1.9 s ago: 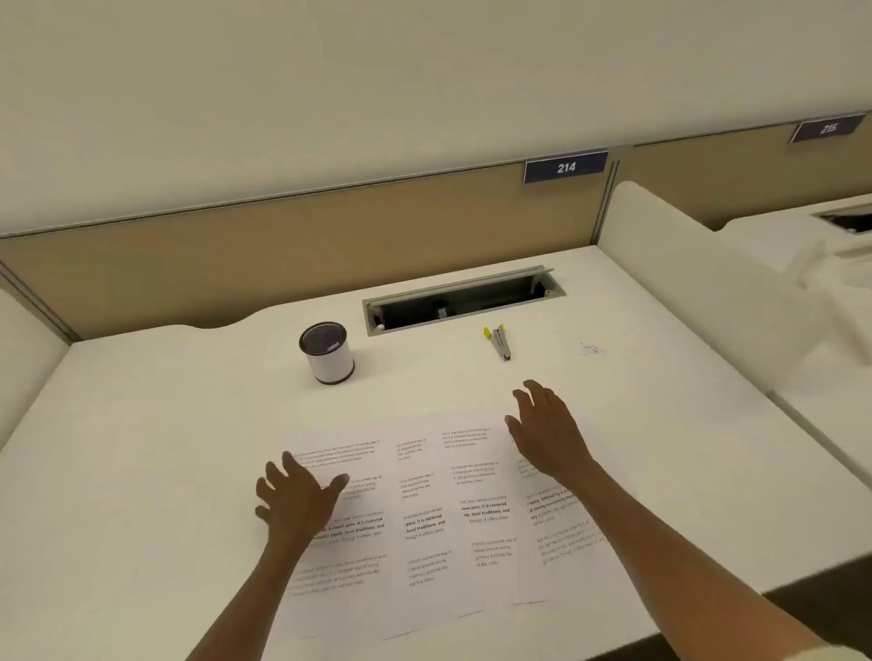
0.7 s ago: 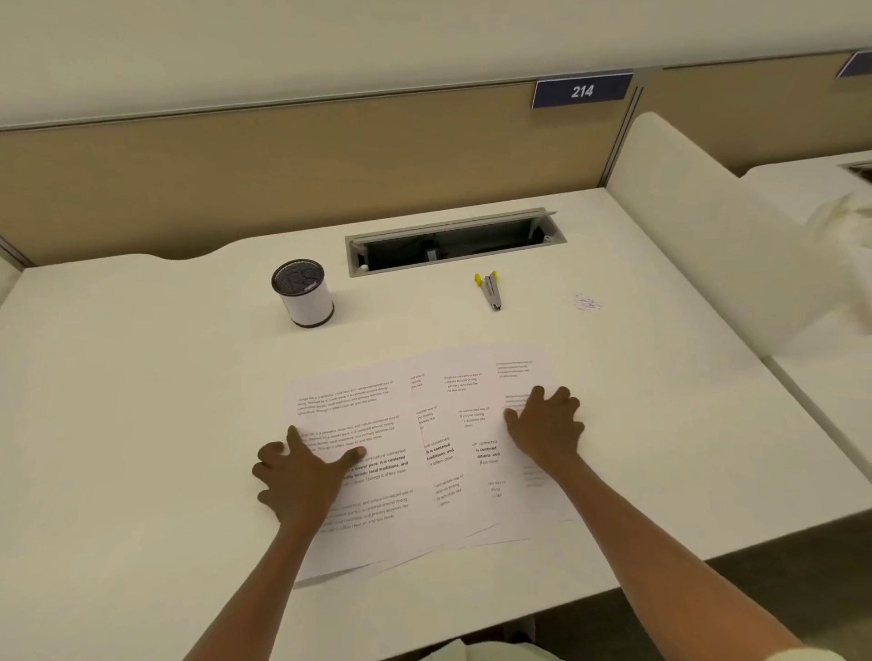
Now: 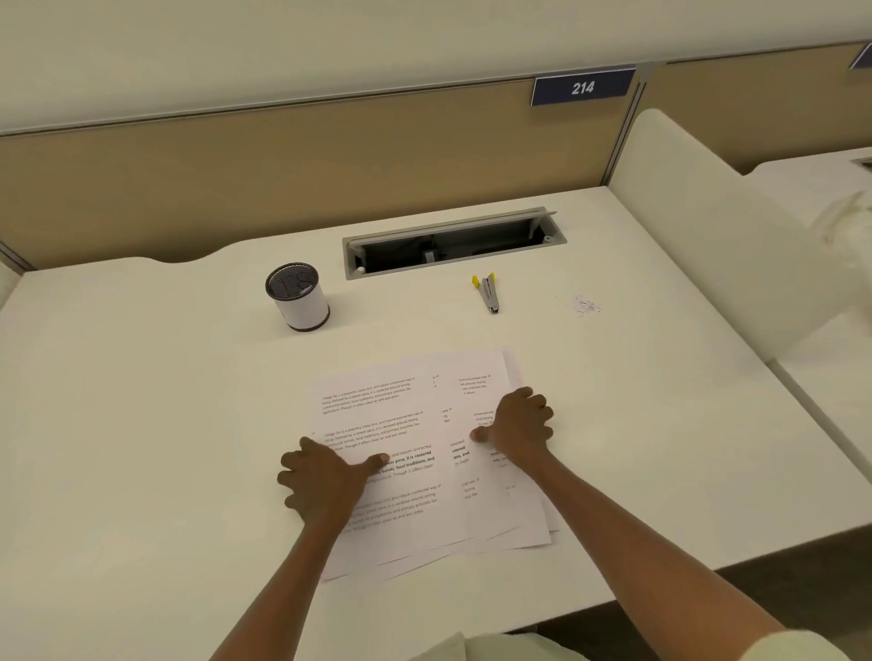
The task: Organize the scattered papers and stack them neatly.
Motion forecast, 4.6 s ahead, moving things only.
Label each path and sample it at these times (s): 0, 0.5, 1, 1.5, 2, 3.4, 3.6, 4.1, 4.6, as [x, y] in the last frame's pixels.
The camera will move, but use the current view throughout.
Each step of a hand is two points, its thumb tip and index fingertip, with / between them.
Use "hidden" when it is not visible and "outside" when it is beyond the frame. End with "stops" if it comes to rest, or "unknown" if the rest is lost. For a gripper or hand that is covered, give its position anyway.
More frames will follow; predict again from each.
stack of printed white papers: [425, 461] [434, 456] [428, 452] [402, 317] [412, 344] [376, 307] [379, 290] [429, 317] [430, 341]
left hand: [388, 458]/[315, 463] [404, 456]/[333, 451] [394, 448]/[335, 437] [356, 319]/[354, 314] [381, 350]/[354, 329] [345, 328]/[336, 312] [351, 323]/[340, 307] [295, 313]/[323, 319] [365, 345]/[361, 340]
right hand: [473, 434]/[528, 403] [470, 417]/[510, 402] [463, 430]/[483, 418] [463, 320]/[474, 303] [457, 349]/[471, 318] [460, 348]/[487, 328] [471, 333]/[484, 320] [504, 325]/[511, 302] [505, 324]/[509, 309]

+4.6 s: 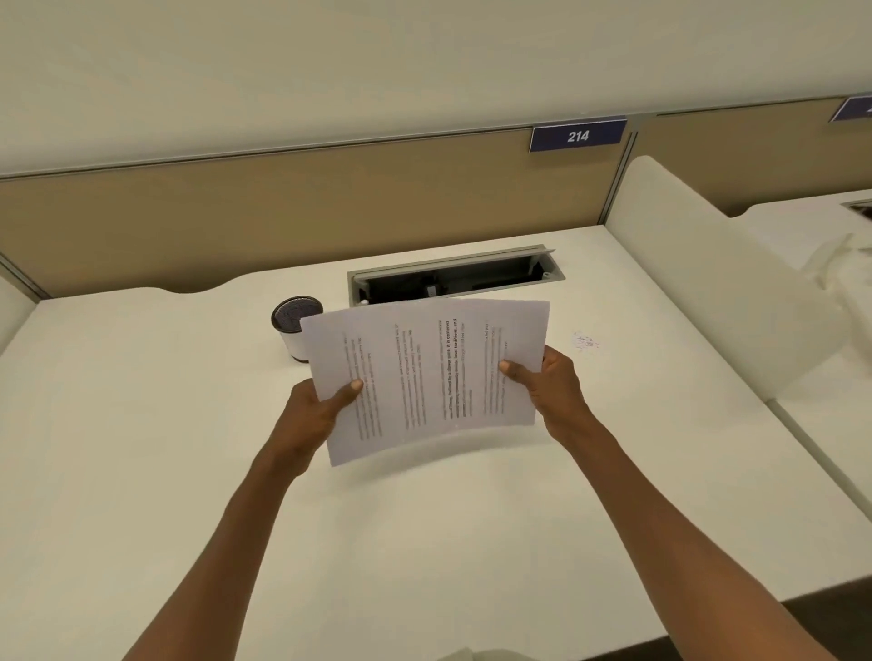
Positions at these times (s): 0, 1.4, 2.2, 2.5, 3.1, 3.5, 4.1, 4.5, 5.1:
stack of printed white papers: [429, 376] [434, 370] [437, 353] [426, 372] [432, 384] [415, 381] [396, 343] [421, 362] [417, 362]
left hand: [365, 380]/[362, 373] [393, 415]/[387, 396] [332, 343]/[349, 350] [391, 379]/[390, 365] [397, 413]/[390, 401] [394, 411]/[390, 396] [406, 387]/[400, 375] [278, 354]/[315, 351] [337, 382]/[339, 371]
right hand: [503, 361]/[507, 346] [493, 382]/[543, 373] [485, 351]/[488, 332] [476, 365]/[473, 346] [475, 397]/[473, 378] [474, 405]/[474, 389] [464, 372]/[475, 351] [496, 366]/[505, 347] [493, 360]/[499, 345]

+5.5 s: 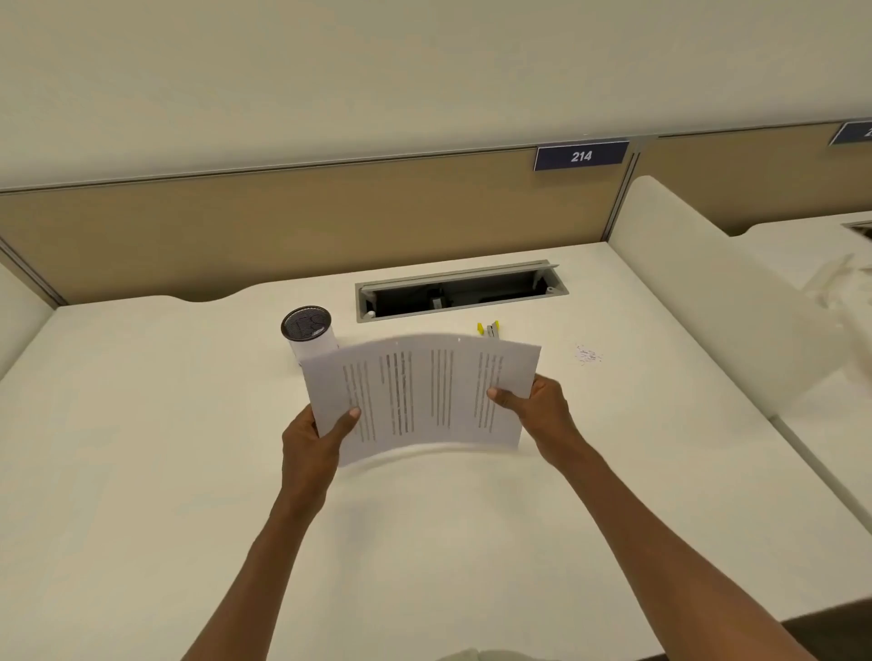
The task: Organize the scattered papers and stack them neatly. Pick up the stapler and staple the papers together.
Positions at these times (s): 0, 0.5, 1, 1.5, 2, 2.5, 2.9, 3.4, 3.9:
stack of printed white papers: [420, 394] [420, 408] [415, 408] [441, 432] [441, 447] [441, 449] [439, 445] stops
left hand: [354, 411]/[348, 398] [348, 428]/[348, 418] [339, 417]/[341, 405] [365, 441]/[352, 434] [428, 344]/[418, 326] [417, 343]/[420, 335] [403, 345]/[405, 336] [399, 354]/[401, 354] [398, 356]/[405, 352]
right hand: [491, 391]/[495, 377] [489, 415]/[491, 399] [496, 371]/[494, 362] [492, 360]/[496, 368] [474, 366]/[479, 375] [459, 365]/[456, 349] [448, 350]/[438, 332] [436, 349]/[433, 348] [481, 337]/[500, 336]

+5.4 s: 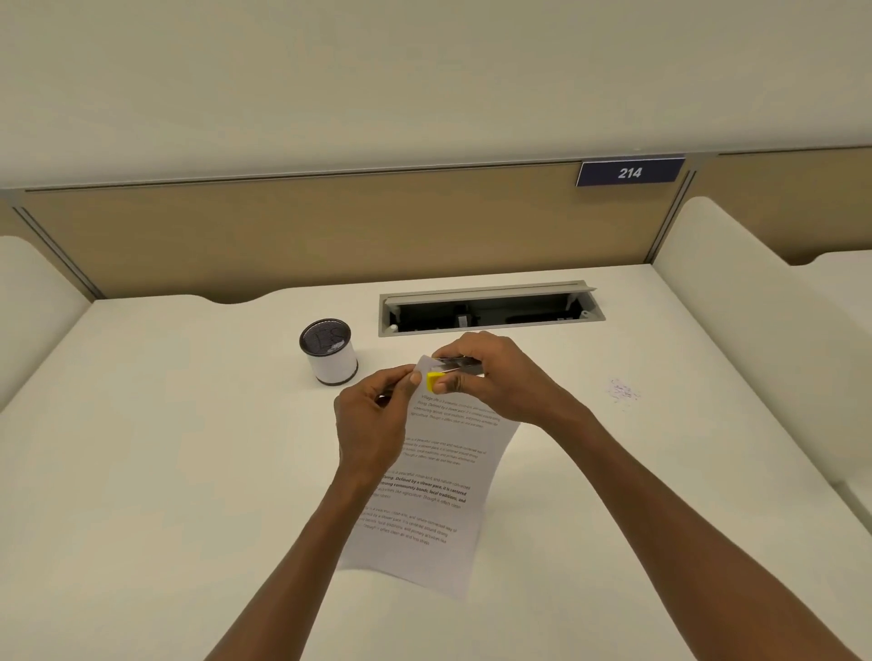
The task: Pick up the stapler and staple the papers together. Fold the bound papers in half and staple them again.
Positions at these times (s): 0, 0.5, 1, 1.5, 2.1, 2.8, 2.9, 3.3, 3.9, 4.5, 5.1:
stack of printed white papers: [429, 477] [435, 475] [436, 472] [440, 467] [440, 465] [416, 461] [417, 461] [416, 453] [416, 444] [418, 453] [417, 474]
small yellow and silver stapler: [456, 371] [456, 367] [455, 365] [453, 361] [455, 363] [469, 359] [482, 355] [522, 370] [516, 365] stops
left hand: [414, 374]/[415, 362] [417, 372]/[413, 359] [414, 368]/[414, 358] [415, 366]/[415, 355] [419, 368]/[420, 359] [388, 368]/[395, 369] [387, 369]/[392, 371] [379, 376]/[384, 378] [380, 373]/[383, 376] [384, 368]/[386, 376] [339, 382]/[340, 395]
right hand: [432, 381]/[432, 358] [429, 375]/[433, 358] [429, 374]/[433, 356] [427, 367]/[429, 354] [430, 367]/[432, 355] [461, 364]/[461, 343] [478, 360]/[478, 341] [521, 375]/[529, 380] [511, 370]/[524, 370] [495, 353]/[486, 374] [457, 396]/[455, 390]

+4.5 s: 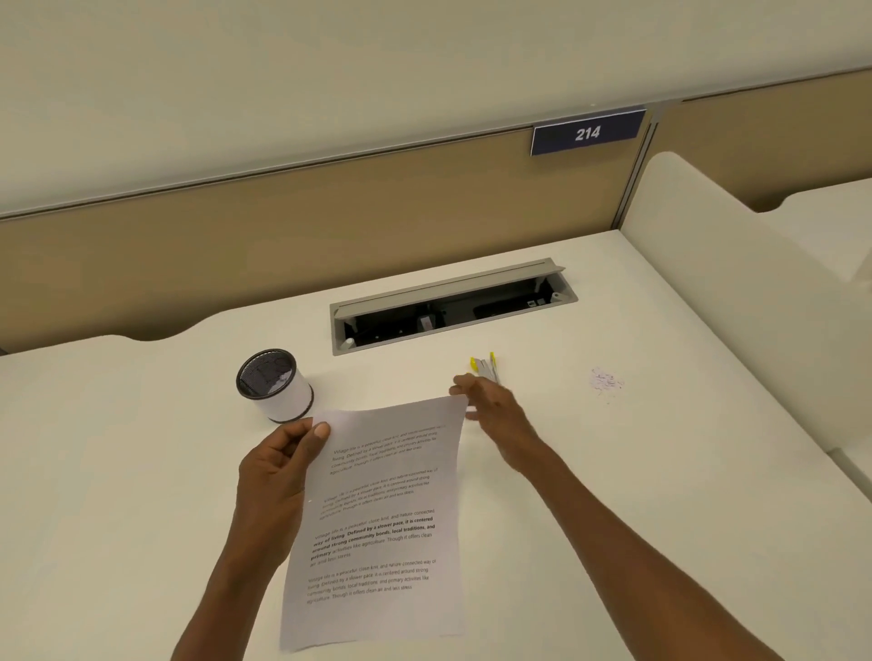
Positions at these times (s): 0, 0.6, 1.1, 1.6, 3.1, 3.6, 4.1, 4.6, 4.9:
stack of printed white papers: [380, 521] [382, 550] [401, 584] [430, 632] hidden hidden hidden [384, 600] [391, 595]
left hand: [324, 426]/[331, 430] [265, 462]/[270, 474] [269, 468]/[271, 482] [277, 506]/[257, 525] unknown
right hand: [458, 373]/[452, 393] [418, 441]/[417, 428] [438, 454]/[436, 440] [455, 468]/[456, 451] unknown

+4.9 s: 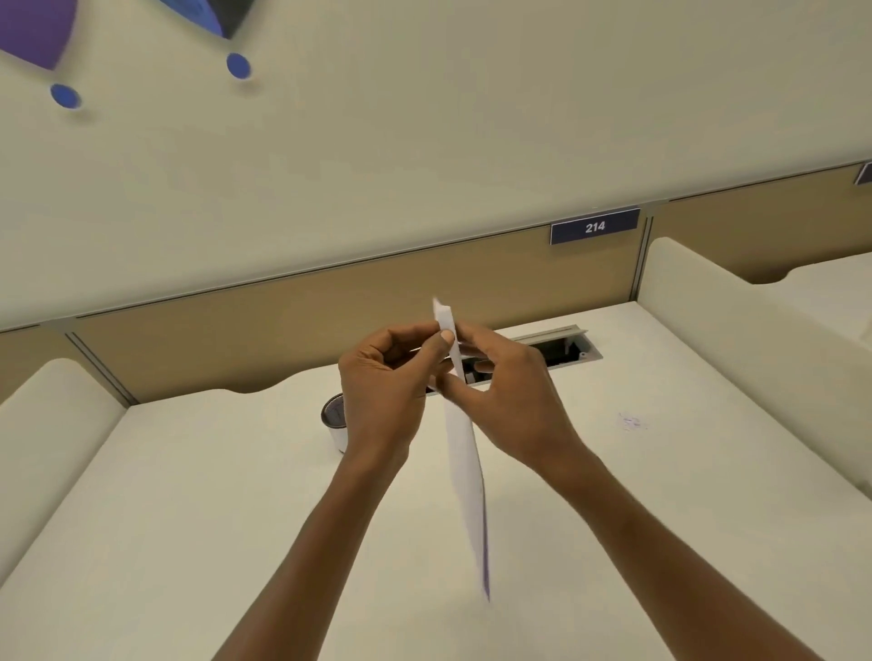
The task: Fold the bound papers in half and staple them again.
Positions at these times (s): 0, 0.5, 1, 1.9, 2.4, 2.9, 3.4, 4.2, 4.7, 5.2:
stack of printed white papers: [466, 457] [465, 452] [442, 449] [433, 546] [450, 572] [421, 580] stops
small yellow and silver stapler: [528, 422] [528, 422] [528, 422] [528, 422] [528, 422] [528, 422] [504, 441] [487, 467] [476, 473] [472, 472]
left hand: [445, 335]/[440, 326] [423, 326]/[428, 322] [410, 343]/[414, 340] [410, 419]/[409, 427] [446, 452]/[449, 445] [446, 479]/[442, 462] [452, 491]/[445, 470] stops
right hand: [425, 370]/[442, 316] [458, 324]/[445, 332] [450, 340]/[440, 350] [443, 511]/[447, 509] [478, 513]/[496, 519] [536, 424]/[511, 421] [507, 438]/[502, 440] [478, 468]/[476, 458] [470, 472]/[465, 462] [468, 471]/[462, 463]

